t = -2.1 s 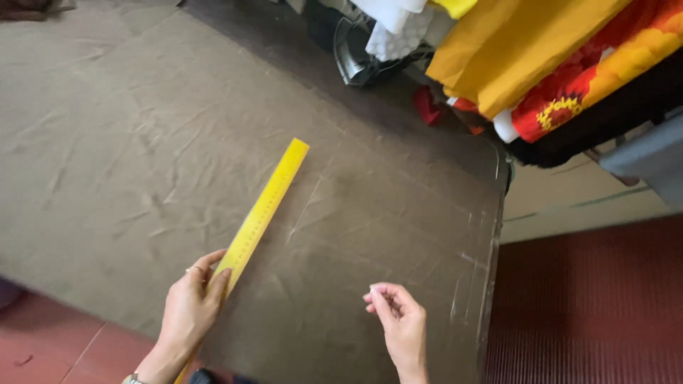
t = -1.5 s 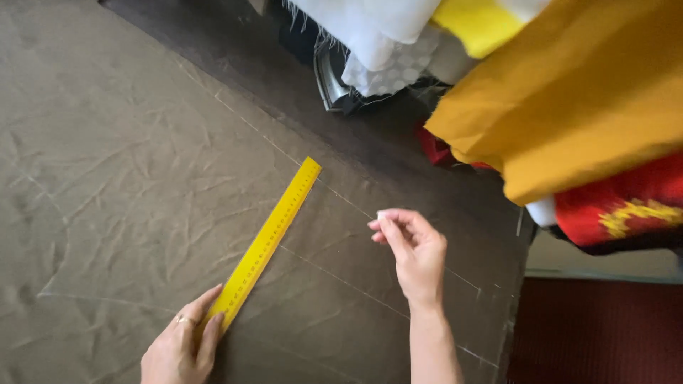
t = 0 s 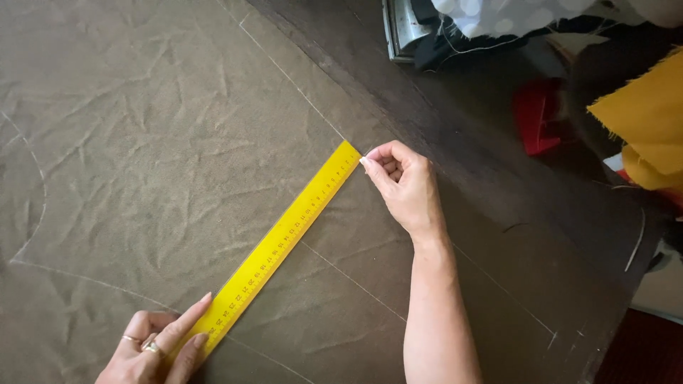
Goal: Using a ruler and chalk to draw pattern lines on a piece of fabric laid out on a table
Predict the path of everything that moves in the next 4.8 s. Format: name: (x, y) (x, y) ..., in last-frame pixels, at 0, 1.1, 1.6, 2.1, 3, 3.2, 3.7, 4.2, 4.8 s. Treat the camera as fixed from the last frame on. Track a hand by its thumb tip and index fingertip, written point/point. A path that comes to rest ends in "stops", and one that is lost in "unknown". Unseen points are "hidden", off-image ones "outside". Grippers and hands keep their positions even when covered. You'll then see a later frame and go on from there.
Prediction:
yellow ruler: (267, 254) (271, 257) (261, 251) (268, 258) (270, 251) (277, 248) (276, 247) (280, 243) (282, 241)
small white tailor's chalk: (364, 161) (369, 161) (348, 194) (386, 151) (385, 152) (394, 146) stops
left hand: (195, 338)/(202, 300) (199, 331)/(206, 305) (190, 334)/(196, 310) (195, 335)/(198, 305) (197, 327)/(201, 303) (208, 320)/(208, 296) (207, 313)/(215, 289) (214, 314)/(213, 283) (215, 311)/(214, 282)
right hand: (364, 166)/(366, 164) (366, 168)/(368, 166) (347, 195)/(350, 198) (386, 153)/(387, 154) (385, 154)/(386, 156) (394, 148)/(395, 151) stops

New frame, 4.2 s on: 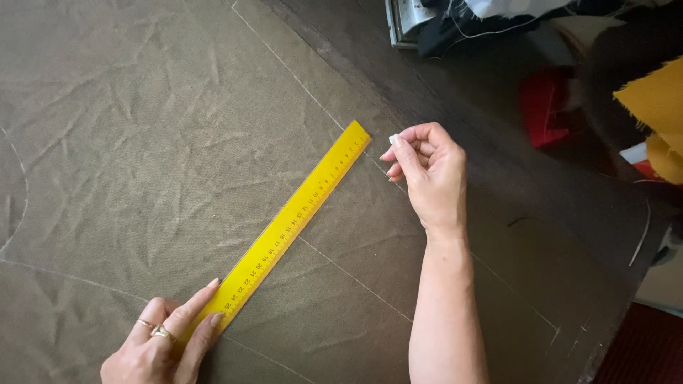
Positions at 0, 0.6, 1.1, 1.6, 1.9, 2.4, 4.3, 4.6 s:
yellow ruler: (277, 238) (280, 235) (276, 238) (278, 238) (279, 240) (278, 241) outside (416, 346)
small white tailor's chalk: (393, 139) (394, 140) (386, 142) (380, 135) (381, 134) (381, 134) outside outside
left hand: (210, 311)/(208, 279) (211, 308)/(210, 278) (209, 311)/(212, 278) (211, 312)/(208, 287) (214, 319)/(214, 278) (213, 319)/(216, 279) (160, 320)/(130, 312) (230, 212)/(196, 167)
right hand: (394, 140)/(393, 141) (394, 142)/(393, 142) (387, 145)/(387, 145) (378, 139)/(382, 140) (378, 138)/(384, 140) (380, 138)/(385, 139) outside outside

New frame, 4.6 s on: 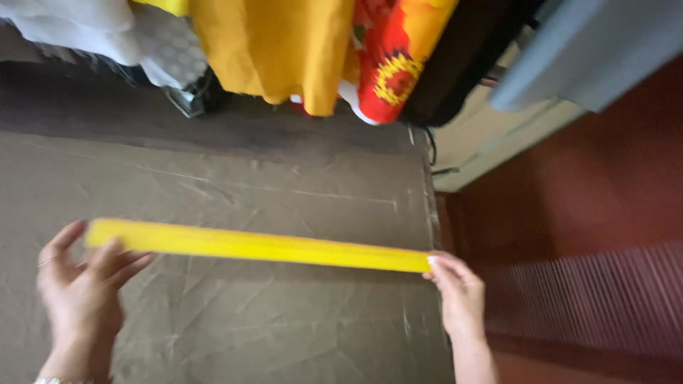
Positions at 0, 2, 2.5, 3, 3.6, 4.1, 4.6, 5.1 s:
yellow ruler: (272, 247) (302, 190) (302, 189) (304, 187) (302, 187) (300, 189) (296, 193) (289, 189)
small white tailor's chalk: (431, 260) (426, 196) stops
right hand: (433, 265)/(432, 260) (426, 197)/(426, 196) stops

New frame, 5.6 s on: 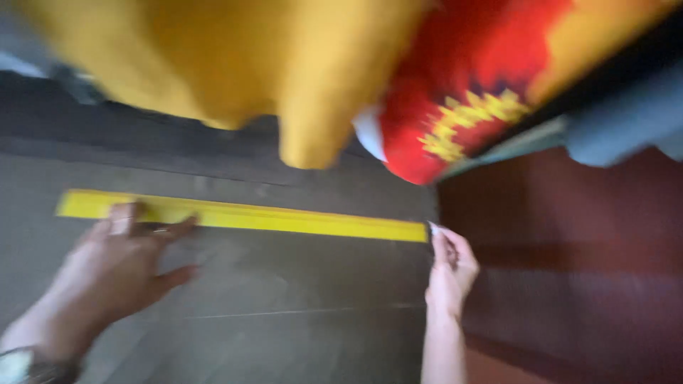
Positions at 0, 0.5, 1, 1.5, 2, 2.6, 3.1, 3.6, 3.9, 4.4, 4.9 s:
yellow ruler: (251, 218) (277, 218) (241, 214) (256, 214) (247, 215) (243, 214) (249, 216) (250, 214) (247, 213) (248, 212) (260, 215)
small white tailor's chalk: (433, 228) (152, 187) hidden hidden hidden hidden (428, 235) (287, 199) hidden hidden hidden
left hand: (195, 271)/(197, 215) (198, 276)/(199, 215) (208, 282)/(206, 220) (209, 277)/(216, 211) (211, 279)/(215, 213) (328, 277)/(332, 226) (327, 283)/(336, 223) (332, 280)/(307, 235) (338, 274)/(297, 232) (332, 281)/(342, 219) (347, 263)/(349, 225)
right hand: (435, 233)/(436, 229) (158, 185)/(151, 181) (127, 182)/(130, 189) (262, 195)/(265, 203) (396, 248)/(397, 248) (398, 249)/(402, 249) (429, 238)/(428, 237) (293, 200)/(293, 199) (261, 195)/(266, 201) (345, 205)/(351, 207) (394, 205)/(401, 211)

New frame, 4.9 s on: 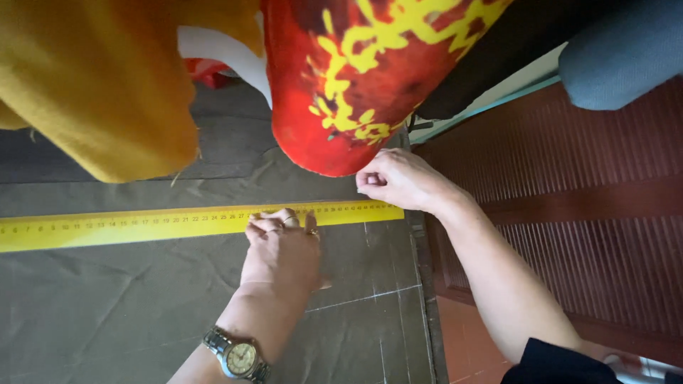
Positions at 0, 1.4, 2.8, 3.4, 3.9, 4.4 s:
yellow ruler: (203, 222) (231, 221) (267, 239) (267, 237) (269, 237) outside
small white tailor's chalk: hidden (448, 197) (419, 187) (392, 195) (415, 190) hidden
left hand: (316, 262)/(315, 217) (229, 239)/(231, 206) (272, 264)/(279, 214) (275, 256)/(279, 213) (274, 254)/(277, 214) unknown
right hand: (363, 188)/(371, 195) (448, 198)/(450, 194) (422, 194)/(419, 188) (395, 199)/(394, 199) (417, 189)/(417, 190) outside

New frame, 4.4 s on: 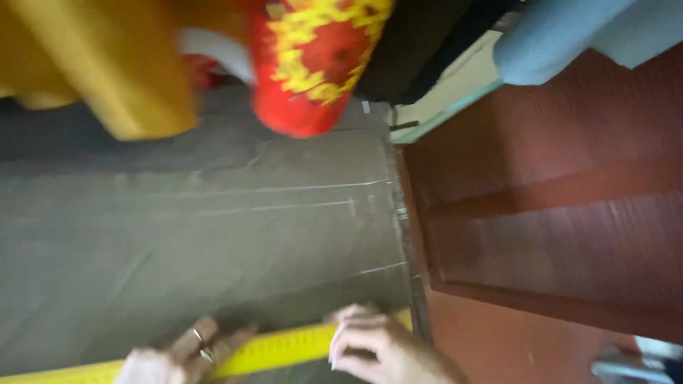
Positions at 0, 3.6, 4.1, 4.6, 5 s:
yellow ruler: (256, 352) outside outside outside outside

